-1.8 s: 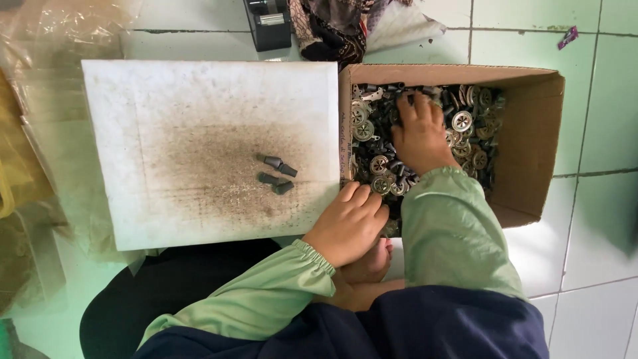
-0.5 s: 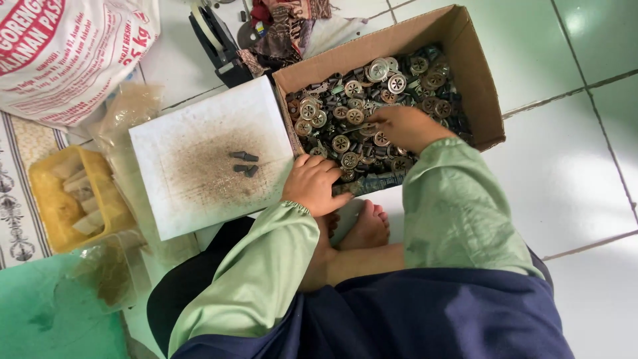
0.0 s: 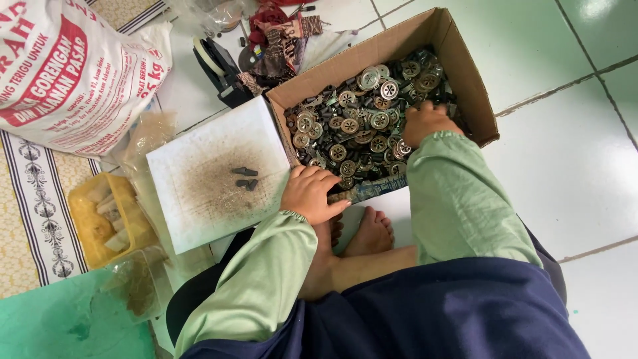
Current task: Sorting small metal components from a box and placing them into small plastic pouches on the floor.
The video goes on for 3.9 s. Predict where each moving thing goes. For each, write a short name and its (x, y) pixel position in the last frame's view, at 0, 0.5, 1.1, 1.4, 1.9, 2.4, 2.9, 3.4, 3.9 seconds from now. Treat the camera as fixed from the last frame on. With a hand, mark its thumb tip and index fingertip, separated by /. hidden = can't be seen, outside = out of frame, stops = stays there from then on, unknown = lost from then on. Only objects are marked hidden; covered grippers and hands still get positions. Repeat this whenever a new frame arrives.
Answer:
left hand: (347, 202)/(338, 180) (346, 204)/(334, 182) (346, 203)/(335, 182) (348, 202)/(335, 183) (347, 201)/(335, 181) (347, 201)/(334, 183) (347, 200)/(333, 185) (351, 202)/(333, 189) (379, 144)/(376, 130)
right hand: (410, 132)/(410, 121) (395, 116)/(389, 107) (400, 129)/(396, 115) (417, 113)/(409, 107) (393, 144)/(393, 125) (383, 149)/(384, 135) (410, 127)/(408, 121) (407, 168)/(400, 156) (418, 131)/(414, 118)

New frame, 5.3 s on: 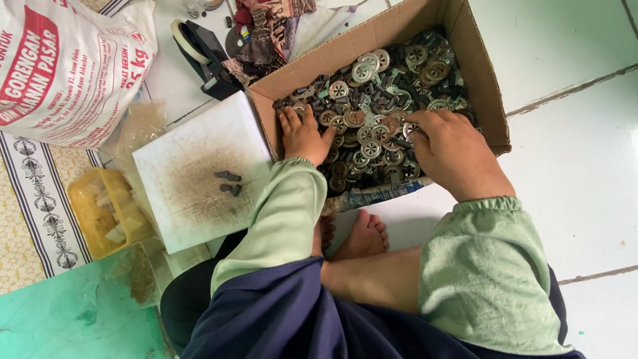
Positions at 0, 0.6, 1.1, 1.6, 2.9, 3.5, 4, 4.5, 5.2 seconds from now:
left hand: (334, 127)/(308, 106) (337, 125)/(308, 110) (376, 163)/(365, 138) (309, 238)/(304, 212) (306, 225)/(296, 206) stops
right hand: (419, 134)/(413, 115) (406, 138)/(402, 119) (396, 142)/(392, 124) (354, 162)/(353, 146) (355, 147)/(357, 128) (354, 149)/(358, 131) (315, 181)/(306, 165) (334, 163)/(331, 149) (348, 145)/(346, 138)

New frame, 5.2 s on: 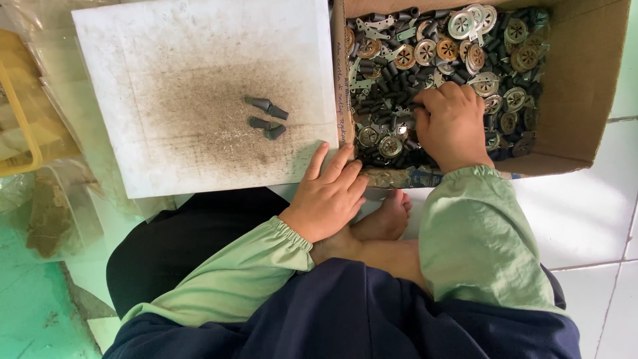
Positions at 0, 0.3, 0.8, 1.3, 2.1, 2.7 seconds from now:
small dark cylindrical component: hidden hidden hidden (391, 116) (230, 116) (229, 115)
left hand: (365, 197)/(363, 178) (366, 196)/(363, 178) (365, 196)/(363, 178) (368, 194)/(360, 181) (220, 124)/(223, 118) (350, 166)/(344, 154)
right hand: (417, 113)/(418, 103) (392, 126)/(392, 114) (390, 119)/(392, 112) (396, 123)/(399, 112) (247, 115)/(242, 112) (433, 120)/(438, 102)

